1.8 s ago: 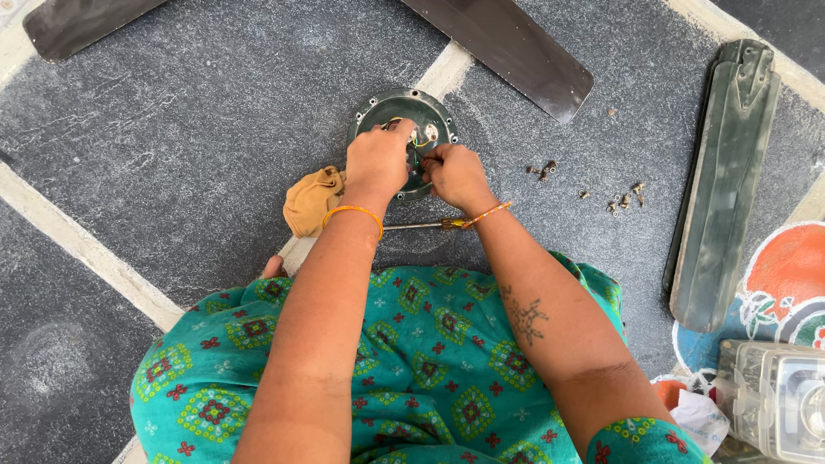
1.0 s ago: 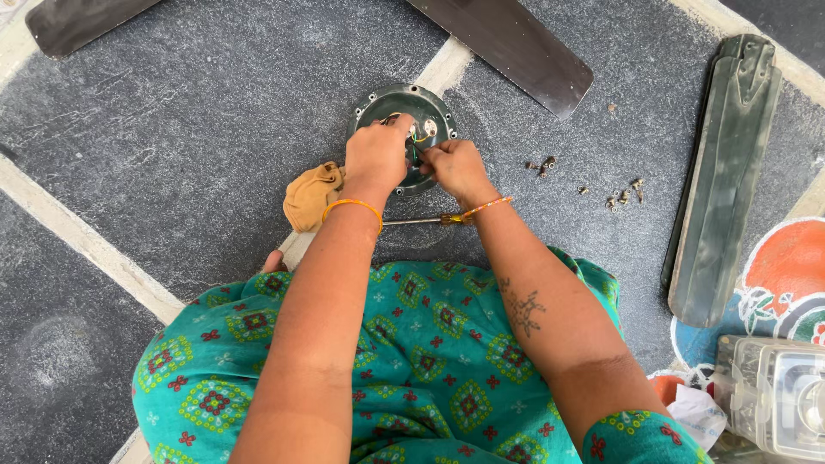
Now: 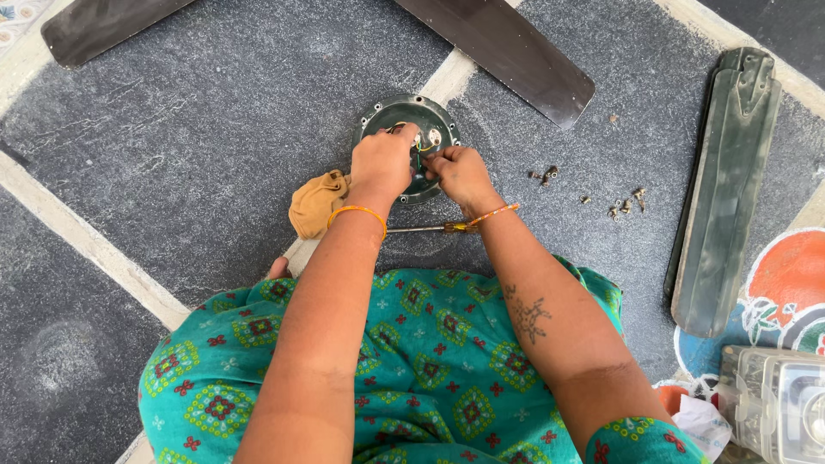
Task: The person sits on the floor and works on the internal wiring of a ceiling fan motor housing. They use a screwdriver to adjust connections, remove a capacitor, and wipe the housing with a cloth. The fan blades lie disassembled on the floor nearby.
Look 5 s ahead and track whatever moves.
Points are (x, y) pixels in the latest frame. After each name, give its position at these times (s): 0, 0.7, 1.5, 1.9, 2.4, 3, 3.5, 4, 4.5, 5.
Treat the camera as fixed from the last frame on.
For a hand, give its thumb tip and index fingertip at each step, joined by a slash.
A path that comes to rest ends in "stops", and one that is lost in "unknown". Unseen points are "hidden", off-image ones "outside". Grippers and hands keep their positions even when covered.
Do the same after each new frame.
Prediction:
right hand: (431, 161)/(425, 163) (426, 167)/(429, 159) (426, 159)/(423, 163) (427, 160)/(427, 152) (444, 152)/(443, 153) (428, 166)/(423, 172) (427, 168)/(417, 176) (426, 168)/(417, 174) (423, 165)/(416, 172) (421, 165)/(422, 163)

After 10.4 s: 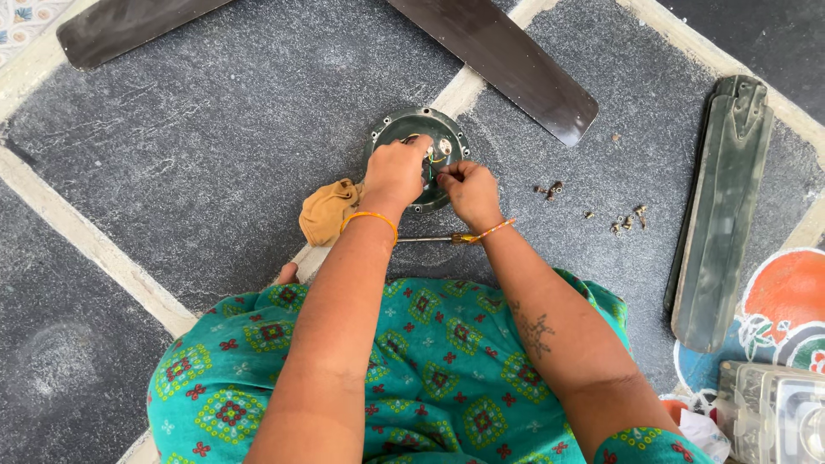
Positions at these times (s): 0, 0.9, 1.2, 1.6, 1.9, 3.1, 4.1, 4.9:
right hand: (443, 179)/(445, 177) (435, 181)/(440, 175) (441, 171)/(442, 181) (441, 180)/(435, 174) (442, 170)/(433, 168) (437, 182)/(434, 182) (434, 166)/(434, 171) (427, 165)/(429, 171)

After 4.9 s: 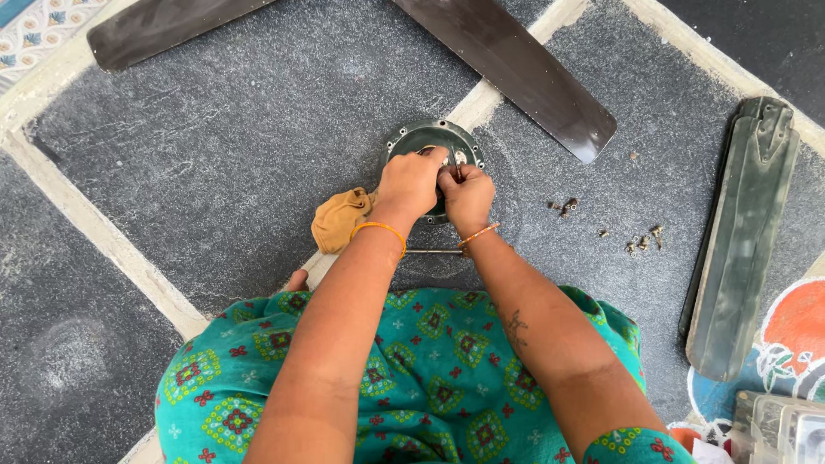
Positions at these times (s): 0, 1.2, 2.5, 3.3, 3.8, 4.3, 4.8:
left hand: (429, 181)/(439, 160) (440, 199)/(431, 139) (431, 194)/(408, 159) stops

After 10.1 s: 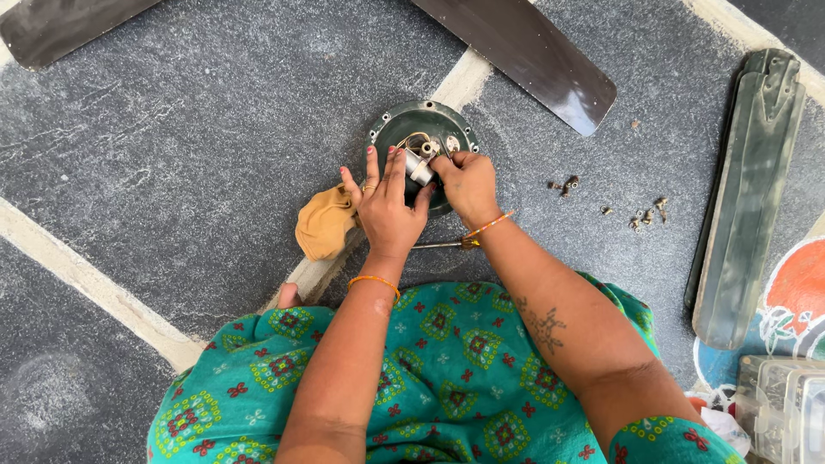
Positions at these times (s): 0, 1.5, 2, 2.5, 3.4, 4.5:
thin metal pin tool: (449, 151) (451, 149) (453, 149) (453, 148) (454, 143) (601, 141)
right hand: (436, 161)/(437, 171) (438, 160)/(440, 171) (439, 159)/(442, 172) (439, 159)/(438, 163) (445, 160)/(445, 166) (595, 159)/(599, 156)

